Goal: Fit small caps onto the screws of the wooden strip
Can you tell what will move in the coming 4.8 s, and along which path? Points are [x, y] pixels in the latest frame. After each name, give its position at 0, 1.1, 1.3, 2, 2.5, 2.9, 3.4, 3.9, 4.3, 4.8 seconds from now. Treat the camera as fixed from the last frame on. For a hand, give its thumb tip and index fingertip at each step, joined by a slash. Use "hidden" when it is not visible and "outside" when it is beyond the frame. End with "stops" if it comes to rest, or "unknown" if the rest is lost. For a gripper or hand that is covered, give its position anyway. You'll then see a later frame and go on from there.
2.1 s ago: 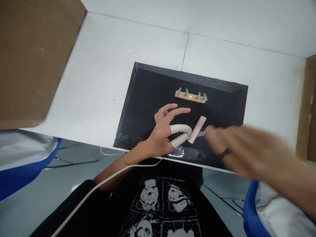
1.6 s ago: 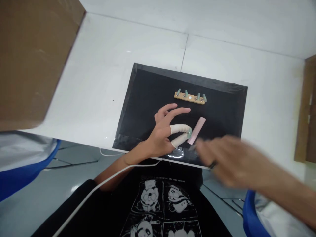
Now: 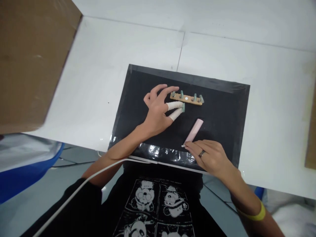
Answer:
small teal cap: [183, 107] [191, 98] [191, 97] [190, 97] [187, 96] stops
small thin metal tool: [184, 145] [181, 149] [181, 149] [181, 150] [180, 150] [180, 150] [180, 150] [188, 149] [216, 140] [213, 112]
left hand: [179, 109]/[182, 108] [186, 97]/[187, 98] [186, 97]/[187, 97] [187, 98]/[187, 97] [187, 99]/[186, 94] [187, 99]/[187, 93] [192, 103]/[190, 81] [162, 84]/[162, 77] [171, 108]/[168, 90] [168, 95]/[164, 82]
right hand: [189, 149]/[185, 147] [183, 152]/[180, 151] [182, 152]/[179, 151] [183, 152]/[178, 151] [183, 152]/[178, 151] [183, 152]/[178, 152] [183, 152]/[178, 152] [191, 151]/[187, 152] [215, 140]/[214, 137] [216, 115]/[214, 116]

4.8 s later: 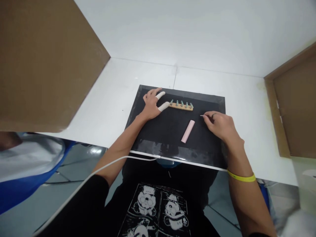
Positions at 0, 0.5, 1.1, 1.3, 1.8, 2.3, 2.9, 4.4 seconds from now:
small teal cap: [187, 104] [187, 104] [187, 104] [187, 104] [187, 105] [188, 105] [187, 104] [173, 118]
small thin metal tool: [202, 116] [204, 112] [206, 106] stops
left hand: [168, 103]/[165, 95] [165, 99]/[163, 96] [183, 113]/[184, 104] [187, 110]/[184, 106] [181, 105]/[184, 108] [186, 105]/[187, 108] [186, 106]/[186, 107] [173, 118]/[170, 118]
right hand: [205, 117]/[203, 119] [200, 118]/[202, 120] [208, 107]/[205, 107] [208, 107]/[205, 107] [208, 107]/[204, 107] [208, 107]/[204, 107] stops

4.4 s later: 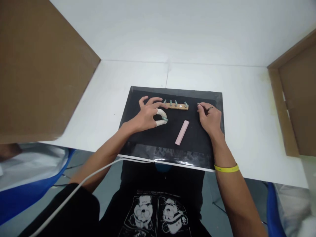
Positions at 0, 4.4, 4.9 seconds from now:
small teal cap: [165, 120] hidden [158, 122]
small thin metal tool: [199, 104] hidden [193, 146]
left hand: [165, 120]/[162, 120] [174, 162]/[178, 130] [161, 125]/[156, 115]
right hand: [199, 106]/[196, 105] [178, 135]/[174, 134] [191, 148]/[190, 148]

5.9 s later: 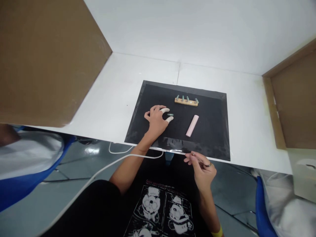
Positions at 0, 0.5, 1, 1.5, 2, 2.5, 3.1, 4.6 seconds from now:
small thin metal tool: [193, 155] [225, 142] [240, 127] [230, 122] [227, 120] [230, 125] [202, 134] [200, 131]
right hand: [191, 157]/[191, 154] [227, 141]/[224, 141] [244, 129]/[243, 126] [233, 122]/[226, 119] [229, 120]/[227, 118] [231, 125]/[230, 124] [202, 134]/[201, 132] [200, 132]/[198, 132]

